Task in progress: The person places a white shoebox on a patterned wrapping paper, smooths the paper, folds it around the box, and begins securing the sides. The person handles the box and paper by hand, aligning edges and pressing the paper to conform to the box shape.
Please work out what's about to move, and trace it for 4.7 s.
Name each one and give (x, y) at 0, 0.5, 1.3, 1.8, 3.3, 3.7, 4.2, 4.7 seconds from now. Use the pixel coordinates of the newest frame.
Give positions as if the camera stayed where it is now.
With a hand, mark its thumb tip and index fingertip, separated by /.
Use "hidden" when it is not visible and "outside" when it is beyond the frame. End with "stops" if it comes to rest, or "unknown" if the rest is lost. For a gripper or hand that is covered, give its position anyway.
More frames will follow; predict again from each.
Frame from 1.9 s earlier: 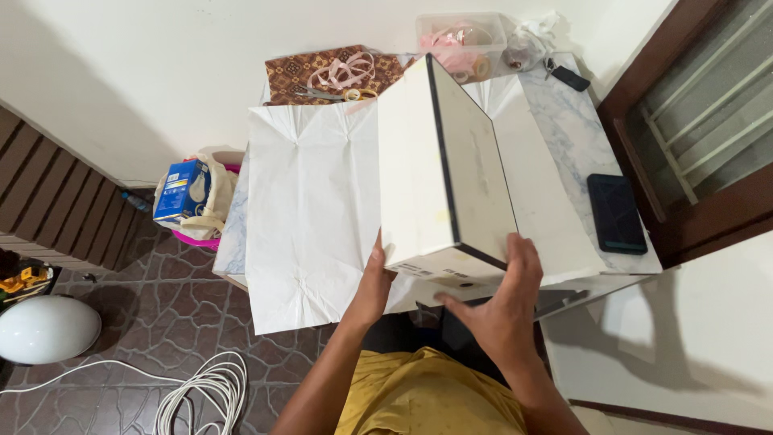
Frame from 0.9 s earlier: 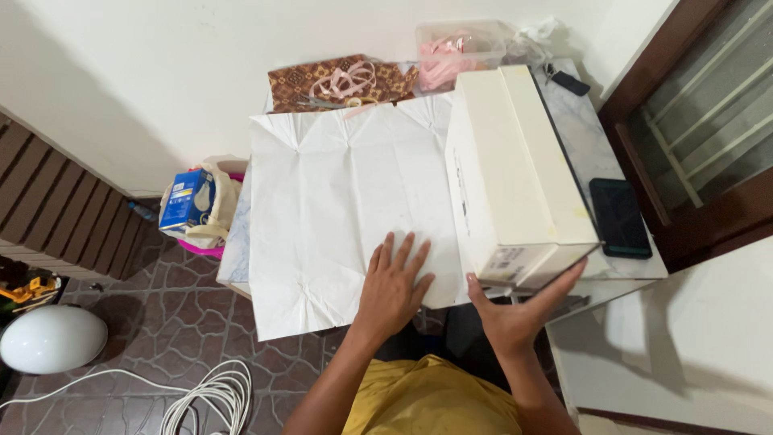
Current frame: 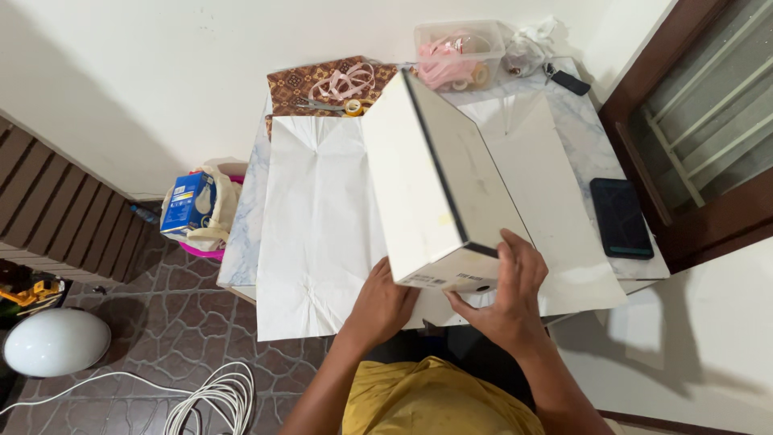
white shoebox with black trim: (443, 187) (454, 200) (493, 211) (486, 227) (444, 185) (437, 185) (439, 173) (439, 172)
brown patterned wrapping paper sheet with white back: (405, 224) (405, 221) (406, 234) (402, 228) (424, 204) stops
left hand: (417, 285)/(423, 275) (401, 295)/(399, 263) (326, 227)/(277, 215) (305, 253)/(301, 230) (377, 254)/(372, 227) (387, 293)/(376, 237) (391, 267)/(381, 240) (389, 263)/(380, 242)
right hand: (452, 290)/(499, 244) (456, 307)/(466, 266) (493, 320)/(540, 271) (497, 343)/(556, 299) (461, 269)/(526, 218) (461, 269)/(507, 216) (463, 264)/(486, 244) (461, 262)/(485, 245)

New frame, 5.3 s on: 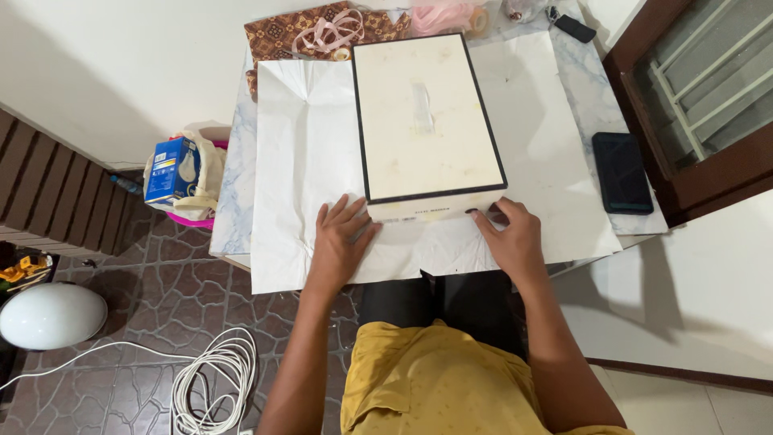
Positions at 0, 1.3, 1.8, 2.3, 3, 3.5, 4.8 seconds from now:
left hand: (376, 228)/(371, 217) (371, 241)/(368, 229) (291, 230)/(240, 221) (265, 233)/(240, 228) (252, 231)/(247, 238) (248, 221)/(249, 222) (335, 172)/(338, 146)
right hand: (473, 214)/(485, 205) (478, 233)/(484, 221) (467, 234)/(501, 179) (460, 209)/(469, 196) stops

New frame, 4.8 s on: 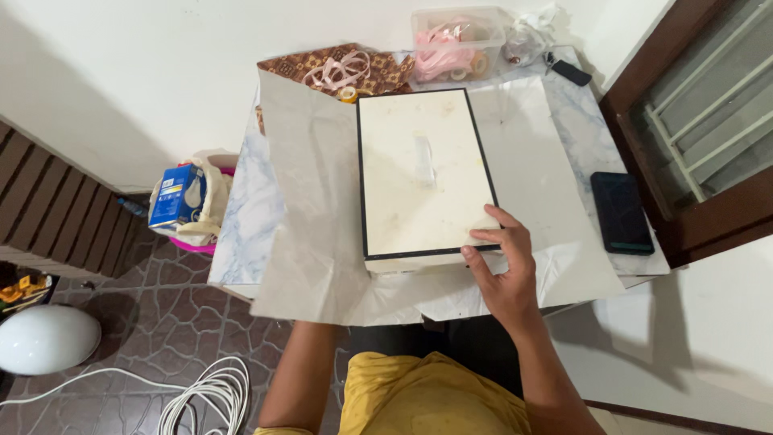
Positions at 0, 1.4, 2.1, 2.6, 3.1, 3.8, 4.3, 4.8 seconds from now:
brown patterned wrapping paper sheet with white back: (417, 203) (421, 202) (424, 193) (428, 192) (425, 190) (425, 195) (429, 207) (428, 213)
left hand: (343, 210)/(346, 184) (422, 247)/(413, 208) (433, 252)/(417, 204) (428, 248)/(411, 200) (427, 251)/(412, 205) (408, 222)/(390, 168) (410, 240)/(394, 182) (420, 248)/(392, 188)
right hand: (464, 250)/(473, 238) (459, 256)/(467, 244) (568, 273)/(605, 254) (590, 257)/(621, 239) (453, 288)/(453, 262) (449, 209)/(447, 169) (455, 225)/(457, 178) (456, 251)/(462, 192)

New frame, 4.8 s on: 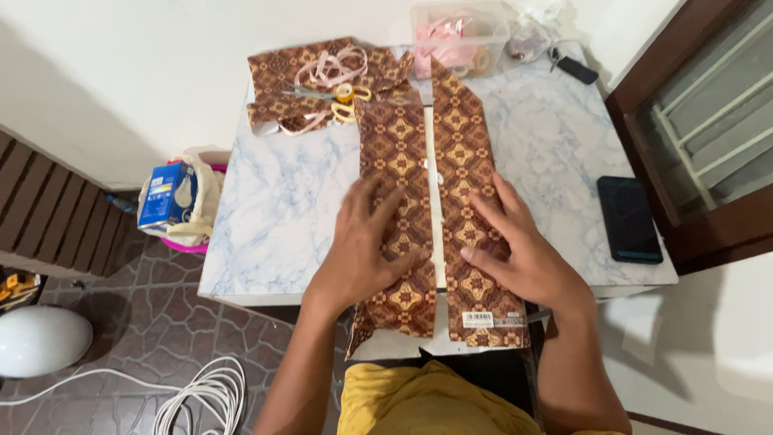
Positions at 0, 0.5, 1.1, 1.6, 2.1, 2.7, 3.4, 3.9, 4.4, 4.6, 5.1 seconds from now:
brown patterned wrapping paper sheet with white back: (432, 217) (429, 202) (428, 198) (432, 208) (437, 206) (432, 207) stops
left hand: (425, 255)/(396, 192) (418, 293)/(395, 249) (411, 284)/(397, 253) (381, 240)/(375, 203) (397, 235)/(391, 180) (415, 233)/(403, 180) (420, 232)/(405, 179) (418, 232)/(405, 179) (412, 208)/(405, 168) (418, 209)/(403, 156) (422, 205)/(413, 154)
right hand: (463, 258)/(468, 197) (461, 296)/(465, 248) (457, 286)/(461, 249) (493, 217)/(491, 187) (488, 211)/(483, 170) (468, 218)/(463, 174) (471, 205)/(468, 189) (458, 213)/(457, 193) (448, 189)/(453, 159) (442, 190)/(453, 140) (442, 194)/(444, 147)

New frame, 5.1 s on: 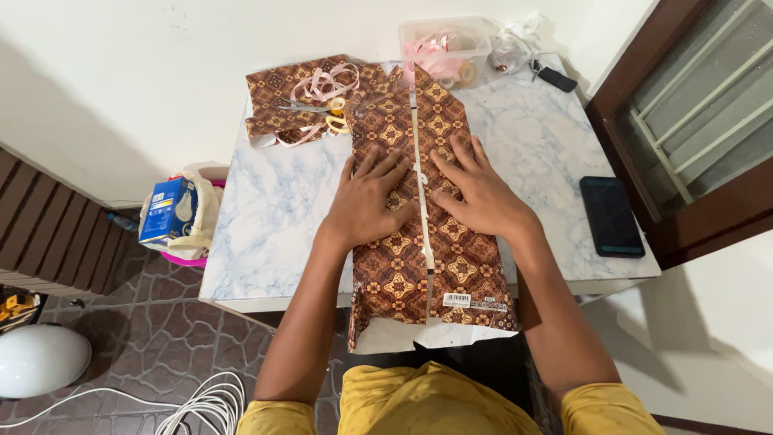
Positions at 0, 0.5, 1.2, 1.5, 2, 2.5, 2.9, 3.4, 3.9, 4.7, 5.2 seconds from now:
left hand: (415, 207)/(405, 159) (412, 196)/(393, 149) (376, 184)/(352, 151) (393, 186)/(355, 146) (364, 174)/(347, 153) (394, 190)/(356, 140) (404, 190)/(374, 137) (409, 166)/(389, 124) (417, 149)/(397, 110) (421, 152)/(397, 109) (414, 165)/(396, 147)
right hand: (434, 197)/(434, 152) (429, 188)/(427, 147) (431, 186)/(442, 138) (422, 187)/(435, 140) (449, 178)/(461, 125) (429, 184)/(446, 139) (429, 184)/(440, 139) (432, 146)/(430, 110) (436, 145)/(424, 108) (429, 167)/(436, 131) (427, 174)/(441, 141)

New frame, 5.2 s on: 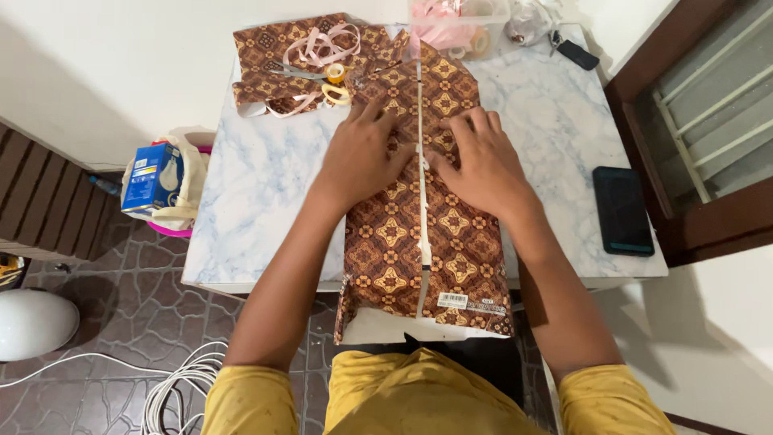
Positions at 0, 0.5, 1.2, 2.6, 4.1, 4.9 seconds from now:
white shoebox with black trim: (423, 173) (422, 181) (422, 181) (428, 158) (434, 131) (438, 135)
brown patterned wrapping paper sheet with white back: (423, 193) (422, 199) (422, 197) (428, 179) (436, 146) (438, 150)
left hand: (416, 151)/(397, 129) (415, 214)/(397, 175) (422, 280)/(404, 183) (438, 252)/(419, 197) (391, 178)/(391, 164) (391, 168)/(380, 141)
right hand: (430, 161)/(446, 124) (429, 233)/(444, 166) (436, 291)/(426, 186) (443, 253)/(449, 210) (448, 177)/(442, 154) (445, 172)/(436, 147)

